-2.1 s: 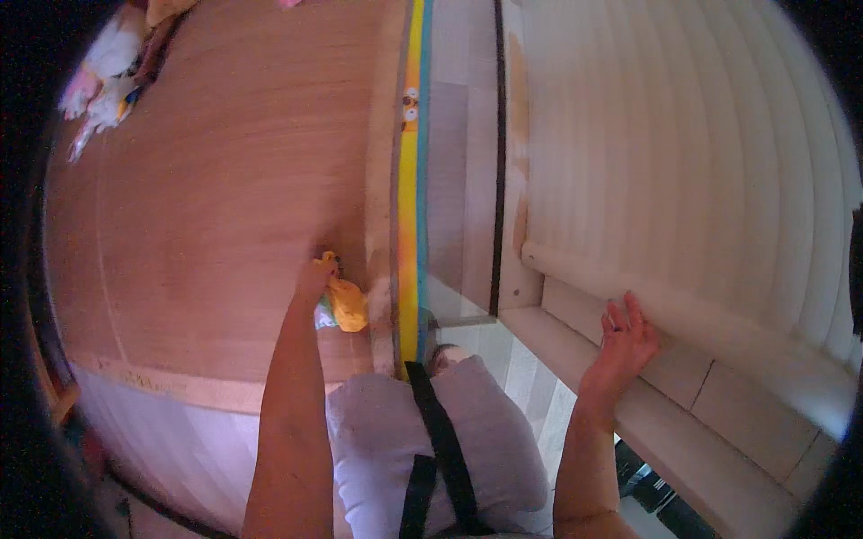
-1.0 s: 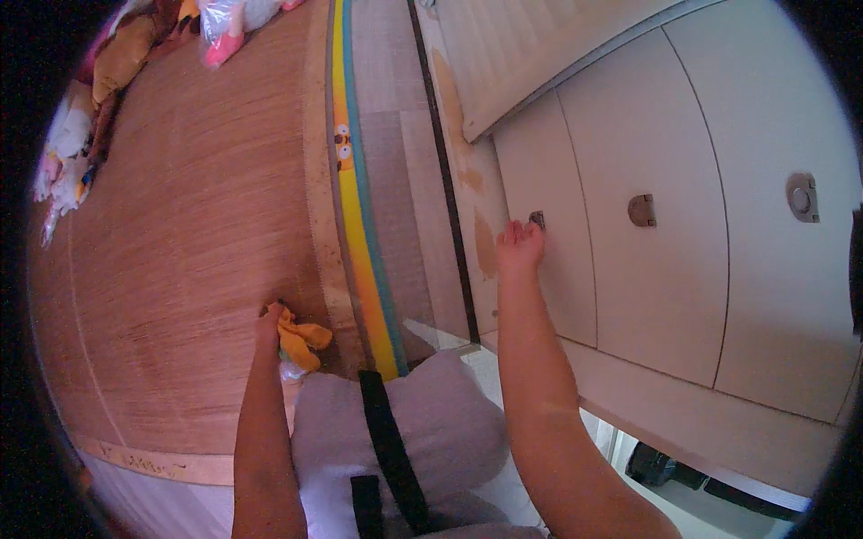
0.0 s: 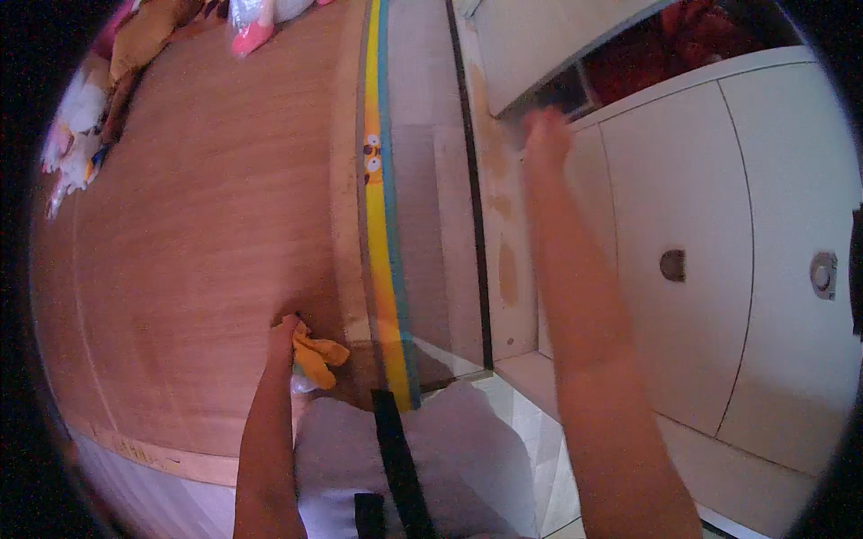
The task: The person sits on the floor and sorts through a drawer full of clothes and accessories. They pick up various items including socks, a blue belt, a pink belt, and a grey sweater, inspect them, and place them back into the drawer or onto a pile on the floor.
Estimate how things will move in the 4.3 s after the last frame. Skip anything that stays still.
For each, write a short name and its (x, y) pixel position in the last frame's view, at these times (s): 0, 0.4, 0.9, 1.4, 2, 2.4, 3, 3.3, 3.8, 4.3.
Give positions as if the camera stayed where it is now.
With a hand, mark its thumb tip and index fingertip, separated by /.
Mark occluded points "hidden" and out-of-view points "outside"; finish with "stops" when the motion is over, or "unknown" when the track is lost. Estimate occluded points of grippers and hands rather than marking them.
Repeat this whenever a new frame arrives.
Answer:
white louvered sliding door: (546, 38) (527, 52) (527, 52) (527, 52) hidden hidden hidden hidden hidden hidden
white drawer: (583, 222) (567, 251) (568, 256) (532, 283) (499, 301) (483, 286) stops
bunch of yellow, green and white socks: (314, 357) (314, 357) (311, 353) (308, 345) (313, 353) (292, 356) (265, 336) stops
white socks: hidden hidden hidden (549, 267) (549, 267) (440, 267) (346, 385) (231, 323) (242, 352) (242, 352)
dark and pink patterned socks: hidden hidden hidden hidden hidden hidden (446, 353) (439, 308) (495, 314) (259, 322)
grey-brown rolled garment: hidden hidden hidden (548, 357) (548, 357) (548, 357) (548, 357) (548, 357) (548, 357) (518, 356)
left hand: (293, 314)/(301, 326) (290, 315)/(299, 325) (290, 310)/(292, 314) (286, 302)/(289, 305) (287, 310)/(293, 310) (270, 309)/(273, 309) (361, 425)/(333, 349) (238, 332)/(224, 310) (416, 433)/(401, 376) (225, 356)/(229, 324)
right hand: (536, 114)/(535, 117) (559, 254)/(553, 256) (563, 254)/(555, 247) (431, 274)/(425, 264) (384, 423)/(389, 361) (461, 283)/(475, 239) (386, 415)/(361, 405) (451, 321)/(457, 280) (517, 321)/(531, 293) (535, 322)/(560, 279)

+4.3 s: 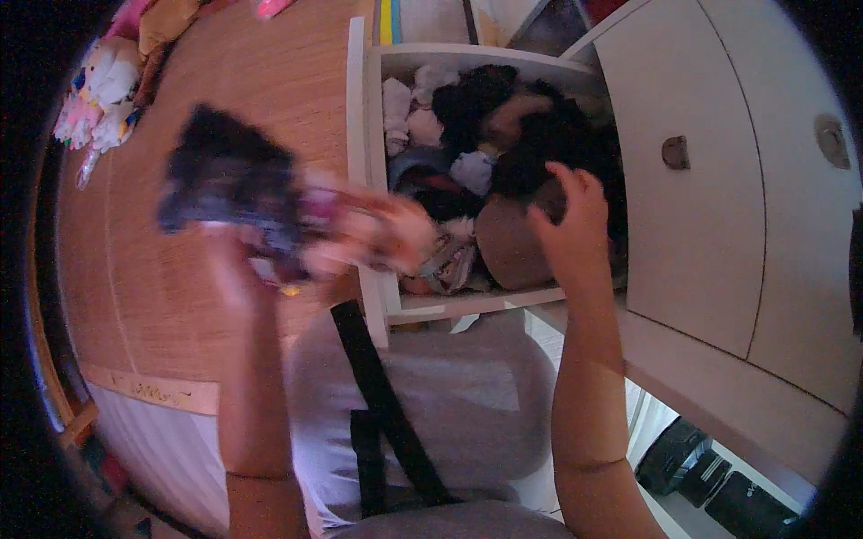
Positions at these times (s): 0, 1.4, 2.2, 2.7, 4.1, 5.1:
dark and pink patterned socks: (270, 202) (227, 240) stops
grey-brown rolled garment: (519, 240) (227, 174) (236, 178) stops
black folded garment: (533, 162) (522, 177) (191, 241) (202, 251) (190, 262) (190, 262)
mustard folded socks: hidden hidden (517, 171) (516, 185) (600, 236) (302, 203)
black rolled socks: hidden hidden hidden hidden (511, 162) (237, 171)
left hand: (233, 220)/(243, 199) (209, 199)/(201, 183) (170, 279)/(171, 254) (206, 277)/(178, 259) (492, 182)/(513, 123) (248, 182)/(220, 162)
right hand: (537, 209)/(559, 164) (526, 173)/(545, 156) (259, 252)/(233, 220) (517, 158)/(561, 138) (596, 245)/(587, 237) (312, 200)/(311, 169)

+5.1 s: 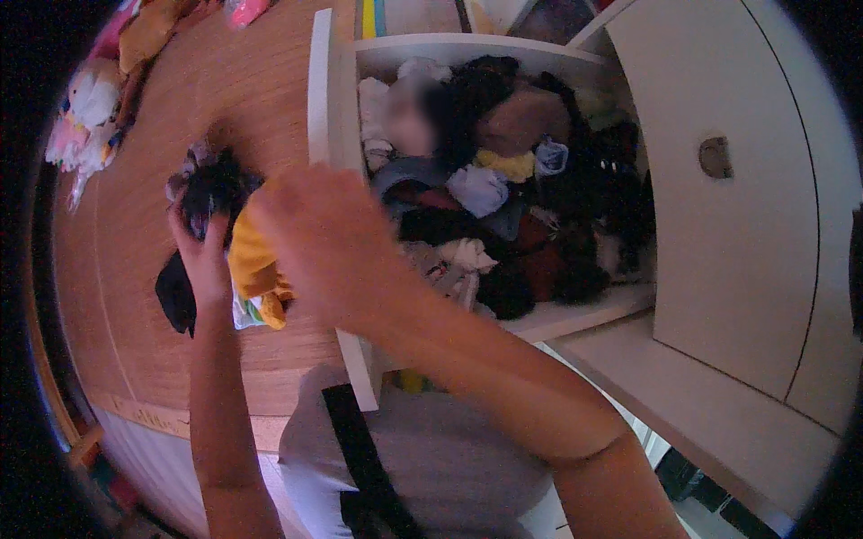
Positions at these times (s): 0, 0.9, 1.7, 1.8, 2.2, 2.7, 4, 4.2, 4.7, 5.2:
mustard folded socks: (254, 253) hidden (259, 314) (259, 314) (259, 314) hidden hidden hidden hidden hidden
black rolled socks: (212, 195) (211, 351) stops
brown rolled garment: (522, 119) hidden (234, 161) (284, 182) (277, 176) (270, 169) stops
black and navy sock bundle: (465, 101) hidden (222, 271) (218, 217) stops
bunch of pale pink and white socks: (396, 119) (396, 119) (396, 119) (396, 119) (396, 119) (417, 111) (286, 246) (278, 257) stops
pink socks with black print: hidden hidden hidden hidden hidden hidden (430, 125) (438, 130) (448, 131) (448, 131)
left hand: (217, 212)/(189, 191) (289, 299)/(285, 274) (249, 284)/(217, 265) (249, 291)/(222, 262) (234, 290)/(211, 262) (328, 297)/(330, 262) (287, 261)/(283, 234) (281, 256)/(275, 218) outside unknown
right hand: (274, 240)/(270, 205) (469, 156)/(494, 85) (197, 224)/(181, 214) (220, 237)/(215, 235) (194, 193)/(190, 164) (406, 147)/(411, 91) (429, 116)/(436, 88) (448, 123)/(456, 95) outside unknown

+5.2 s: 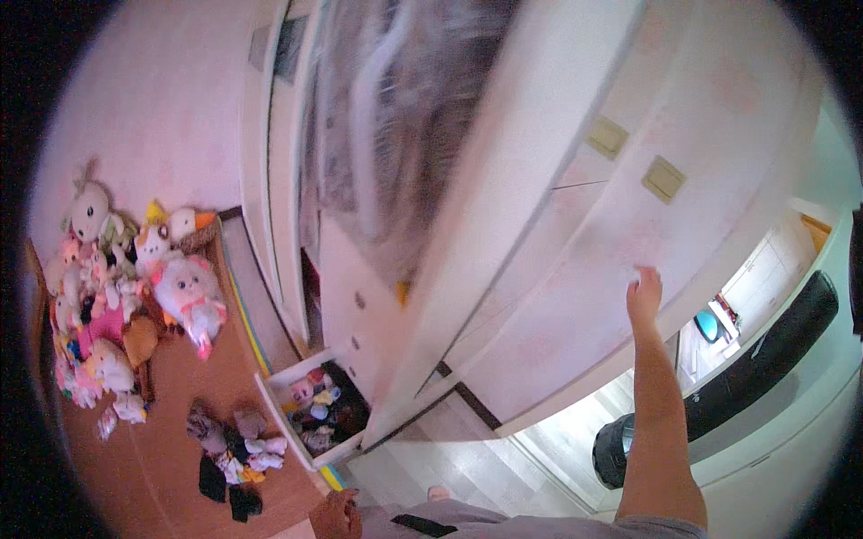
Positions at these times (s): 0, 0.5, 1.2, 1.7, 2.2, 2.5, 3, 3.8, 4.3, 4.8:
left hand: (355, 505)/(355, 493) (473, 482)/(471, 469) (488, 468)/(487, 450) (452, 493)/(445, 481) (375, 512)/(370, 503) (337, 516)/(335, 513) (298, 502)/(298, 503) (266, 472)/(265, 475) (269, 479)/(267, 481) (273, 484)/(270, 483)
right hand: (635, 284)/(638, 270) (650, 218)/(664, 196) (655, 209)/(658, 182) (584, 300)/(579, 282) (444, 430)/(434, 424) (413, 413)/(416, 396) (409, 394)/(434, 388) (417, 464)/(415, 456) (421, 495)/(428, 487) (275, 487)/(279, 483)

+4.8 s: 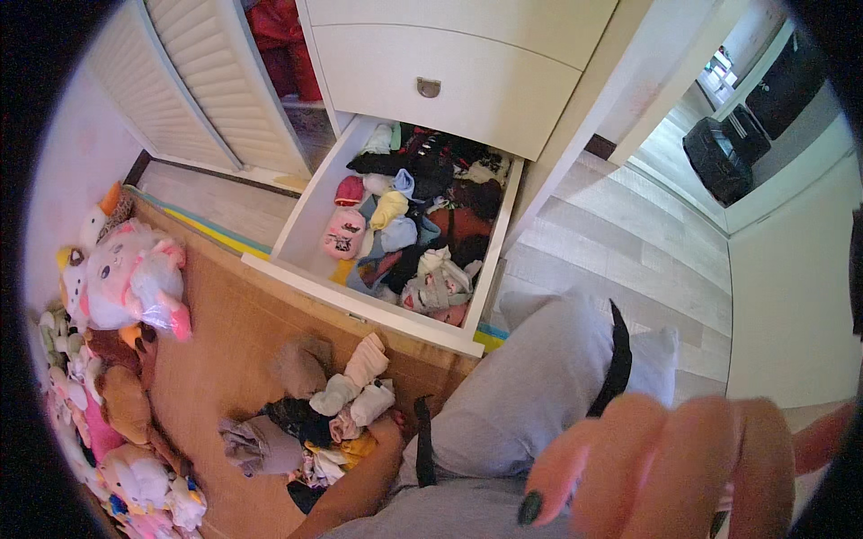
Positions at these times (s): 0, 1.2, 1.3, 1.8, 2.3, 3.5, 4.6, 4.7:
grey patterned socks: (436, 287) (436, 287) (436, 287) (428, 296) (422, 303) (342, 403) stops
pale yellow socks: (388, 209) (388, 209) (388, 209) (388, 209) (388, 209) (388, 209) (368, 196) (346, 176)
rust red socks: (458, 226) (458, 226) (458, 226) (458, 226) (458, 226) (458, 226) (449, 213) (452, 204)
left hand: (400, 428)/(395, 430) (369, 438)/(366, 434) (363, 440)/(361, 434) (373, 197)/(376, 177) (382, 199)/(383, 172) (310, 230)/(309, 201) (367, 207)/(368, 173) (354, 190)/(350, 148)
right hand: outside/(588, 507) outside outside (415, 305)/(409, 260) (422, 318)/(396, 280) (353, 288)/(343, 268) (452, 234)/(460, 213) (451, 215)/(457, 189)

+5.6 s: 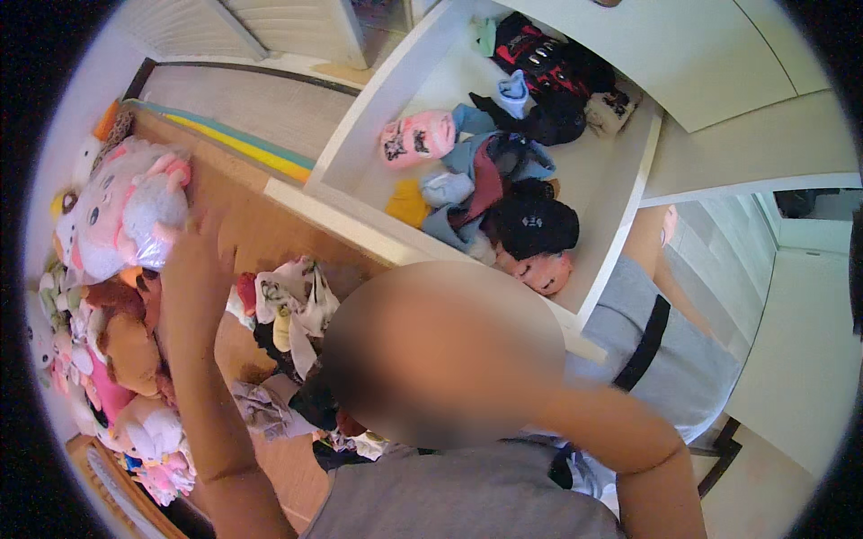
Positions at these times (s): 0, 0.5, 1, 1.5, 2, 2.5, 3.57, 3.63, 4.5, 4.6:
rust red socks: (440, 329) (366, 412) (366, 412) (366, 412) (366, 412) (366, 412) hidden hidden hidden hidden
pink socks with black print: (415, 139) (411, 158) (376, 194) (340, 237) (304, 283) (298, 255) (298, 255) hidden hidden hidden
light blue rolled socks: (446, 187) (454, 202) (479, 119) (393, 232) (329, 335) hidden hidden hidden hidden hidden
wide blue belt: (458, 202) (458, 202) (473, 184) (250, 349) (363, 286) (325, 296) (377, 279) (397, 274) hidden hidden
wide pink belt: (483, 182) (483, 182) (504, 158) (463, 215) (429, 264) (480, 267) (330, 409) (330, 409) hidden hidden
black and salmon pink socks: (535, 243) (523, 234) (542, 209) (480, 358) (384, 379) (409, 375) hidden hidden hidden hidden
small mustard socks: (407, 202) (417, 197) (427, 193) (182, 461) (336, 354) (345, 248) (345, 248) (345, 248) hidden hidden
black swimming goggles: (512, 155) (512, 155) (512, 155) (512, 155) (512, 155) (526, 195) (388, 324) (383, 320) hidden hidden
small white sock: hidden hidden (489, 241) (489, 241) (489, 241) (489, 241) (489, 241) (489, 241) (545, 57) (529, 68)
left hand: (227, 253)/(217, 215) (434, 232)/(443, 176) (449, 146)/(462, 108) (166, 367)/(124, 306) (323, 349)/(313, 303) (450, 307)/(475, 251) (320, 330)/(318, 313) (360, 297)/(361, 271) (538, 67)/(533, 40) (537, 60)/(537, 34)
right hand: (397, 359)/(377, 339) (516, 245)/(491, 208) (541, 200)/(572, 145) (479, 388)/(525, 204) (423, 398)/(414, 370) (511, 221)/(494, 184) (426, 341)/(424, 310) (427, 328)/(427, 297) (591, 129)/(591, 110) (570, 135)/(575, 103)

